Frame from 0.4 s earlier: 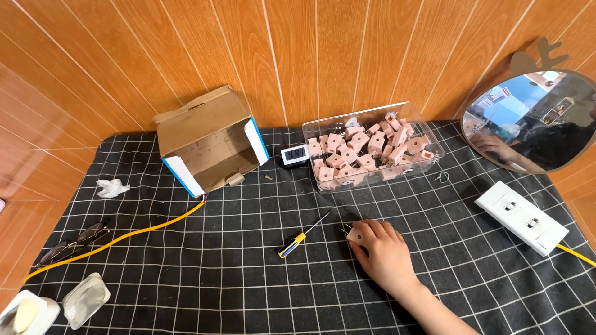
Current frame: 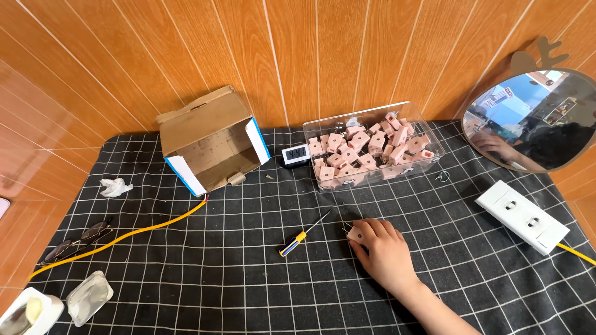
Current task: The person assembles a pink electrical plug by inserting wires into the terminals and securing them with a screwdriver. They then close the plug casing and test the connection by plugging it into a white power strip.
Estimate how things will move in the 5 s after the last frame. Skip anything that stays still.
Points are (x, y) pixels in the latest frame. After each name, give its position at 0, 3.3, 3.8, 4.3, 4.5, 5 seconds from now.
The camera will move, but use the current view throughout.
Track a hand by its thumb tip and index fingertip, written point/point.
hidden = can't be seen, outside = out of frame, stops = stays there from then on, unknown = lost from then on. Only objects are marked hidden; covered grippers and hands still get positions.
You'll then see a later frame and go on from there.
yellow-handled screwdriver: (299, 238) (299, 238) (299, 238) (302, 225) (307, 207) (327, 218)
pink plug casing base: (355, 236) (351, 227) (354, 227) (367, 223) (373, 215) (391, 218)
metal spoon: hidden hidden (109, 301) (121, 279) stops
right hand: (353, 241)/(356, 225) (349, 232)/(353, 217) (348, 233)/(354, 216) (359, 227)/(354, 218) (377, 214)/(360, 206) (383, 229)/(373, 210)

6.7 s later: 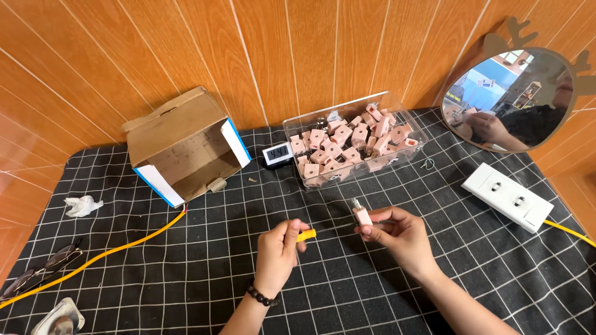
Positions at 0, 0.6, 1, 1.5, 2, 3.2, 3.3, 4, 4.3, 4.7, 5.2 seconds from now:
yellow-handled screwdriver: (308, 234) (313, 229) (311, 234) (313, 228) (311, 232) (306, 234) (303, 230) (311, 170) (314, 157) (257, 183) (205, 200)
pink plug casing base: (363, 217) (367, 214) (365, 215) (367, 209) (364, 212) (363, 214) (365, 215) (354, 225) (352, 226) stops
clear plastic bin of pink plugs: (353, 141) (353, 141) (353, 141) (353, 141) (353, 141) (353, 141) (353, 141) (347, 136) (353, 128) stops
left hand: (298, 225)/(310, 230) (306, 229)/(315, 224) (303, 227)/(314, 230) (314, 234)/(318, 219) (305, 225)/(315, 228) (300, 221)/(310, 231) (297, 222)/(307, 227) (307, 178)/(308, 165) (310, 164)/(309, 152) (256, 189)/(253, 178) (216, 195)/(206, 198)
right hand: (366, 231)/(368, 219) (368, 227)/(369, 219) (365, 227)/(368, 218) (366, 221)/(369, 215) (366, 224)/(368, 216) (364, 225)/(365, 210) (363, 226)/(364, 205) (350, 236)/(364, 220) (348, 237)/(363, 222) (350, 242)/(356, 218) (351, 242)/(354, 219)

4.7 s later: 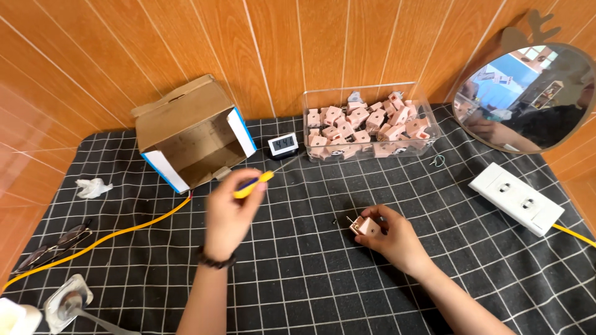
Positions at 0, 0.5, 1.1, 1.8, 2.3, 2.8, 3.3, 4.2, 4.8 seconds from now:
yellow-handled screwdriver: (263, 179) (210, 194) (234, 199) (231, 202) (227, 203) (230, 208) (234, 205) (263, 219) (294, 221)
pink plug casing base: (360, 227) (359, 230) (360, 231) (360, 232) (359, 232) (361, 231) (361, 243) (378, 206) (394, 199)
pink plug casing cover: (371, 227) (370, 229) (370, 231) (371, 232) (370, 232) (372, 231) (379, 213) (404, 191) (404, 191)
left hand: (262, 184)/(259, 173) (221, 189)/(211, 191) (247, 195)/(239, 194) (244, 195)/(238, 198) (239, 195)/(234, 201) (243, 202)/(242, 206) (245, 201)/(243, 208) (276, 211)/(274, 216) (293, 223)/(297, 215)
right hand: (356, 242)/(363, 218) (357, 242)/(361, 219) (357, 244)/(361, 220) (358, 243)/(362, 221) (359, 244)/(362, 222) (360, 243)/(363, 220) (374, 219)/(374, 205) (387, 217)/(382, 208) (355, 242)/(351, 238)

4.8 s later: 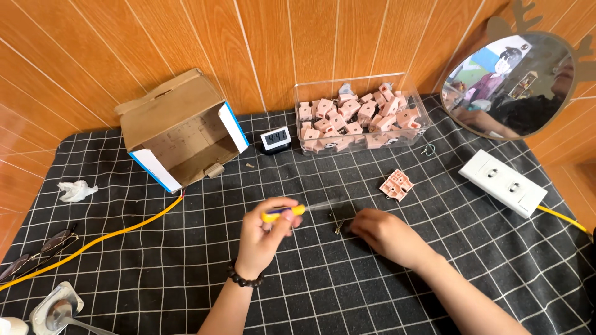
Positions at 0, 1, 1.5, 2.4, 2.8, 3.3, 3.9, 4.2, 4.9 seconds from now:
yellow-handled screwdriver: (294, 211) (303, 224) (319, 222) (309, 217) (313, 219) (330, 252) (323, 245) (316, 240) (313, 219)
metal plug prong: (348, 228) (369, 210) stops
metal plug prong: (338, 228) (338, 228) (338, 228) (338, 228) (338, 228) (336, 227) (345, 220) (346, 231) (368, 206)
left hand: (293, 213)/(296, 205) (309, 222)/(319, 220) (310, 228)/(319, 218) (313, 223)/(318, 210) (309, 216)/(317, 213) (337, 254)/(330, 248) (328, 239)/(342, 229) (341, 238)/(346, 238) (313, 222)/(314, 213)
right hand: (353, 230)/(350, 226) (373, 210)/(370, 208) (373, 210)/(370, 209) (370, 209)/(368, 207) (369, 210)/(368, 206) (371, 210)/(369, 205) (356, 220)/(352, 212) (348, 233)/(343, 225) (374, 207)/(368, 202)

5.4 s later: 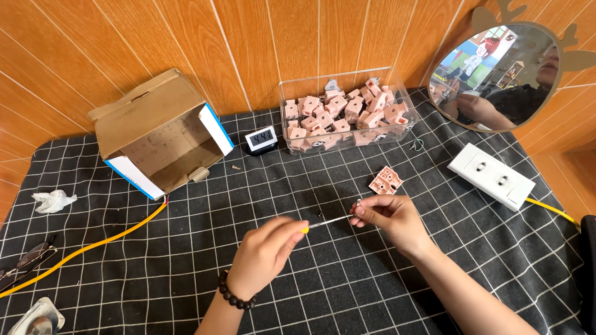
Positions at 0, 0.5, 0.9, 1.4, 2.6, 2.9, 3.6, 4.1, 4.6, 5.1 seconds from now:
metal plug prong: (356, 210) (354, 209) (356, 208) (376, 184) (355, 192) (353, 196) (347, 208) (337, 224) (337, 233) (337, 234)
yellow cable: (84, 249) (84, 249) (84, 249) (84, 249) outside (29, 189) (136, 231) (149, 245) (159, 241) (159, 240)
left hand: (295, 233)/(304, 226) (298, 227)/(304, 215) (299, 226)/(306, 214) (312, 245)/(310, 235) (99, 171)/(103, 164) (184, 152)/(189, 144) (305, 220)/(308, 208) (314, 240)/(316, 222) (313, 240)/(324, 232) (308, 243)/(322, 235)
right hand: (357, 212)/(354, 210) (357, 210)/(354, 208) (357, 209)/(354, 208) (377, 181)/(374, 179) (356, 192)/(355, 190) (354, 196)/(353, 194) (350, 211)/(344, 208) (346, 221)/(341, 215) (343, 230)/(338, 228) (342, 233)/(339, 229)

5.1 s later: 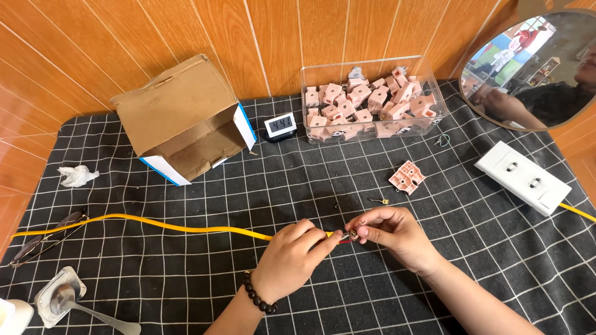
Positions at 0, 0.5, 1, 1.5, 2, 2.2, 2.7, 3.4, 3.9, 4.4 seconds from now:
metal plug prong: (354, 234) (354, 232) (350, 243) (354, 236) (356, 231) (351, 234) (344, 250) (339, 253) (339, 242) (338, 243)
yellow cable: (175, 227) (175, 230) (179, 234) (192, 236) (186, 242) (182, 241) stops
dark sunglasses: (49, 236) (49, 236) (49, 236) (66, 226) (36, 227) (48, 172) (80, 211) stops
open cardboard box: (183, 120) (183, 120) (183, 120) (183, 120) (183, 120) (183, 120) (183, 120) (183, 122) (171, 126) (162, 121)
left hand: (324, 240)/(338, 233) (326, 242)/(338, 234) (279, 241)/(286, 233) (66, 242)/(58, 234) (29, 226)/(32, 222) (45, 176)/(41, 179) (108, 156)/(83, 142) (132, 148)/(106, 119) (114, 148)/(107, 132) (125, 147)/(90, 127)
right hand: (359, 233)/(356, 227) (361, 229)/(358, 226) (353, 239)/(350, 240) (358, 230)/(354, 230) (359, 226)/(358, 224) (355, 229)/(353, 229) (346, 245)/(342, 245) (340, 247)/(337, 247) (341, 238)/(339, 235) (341, 238)/(338, 236)

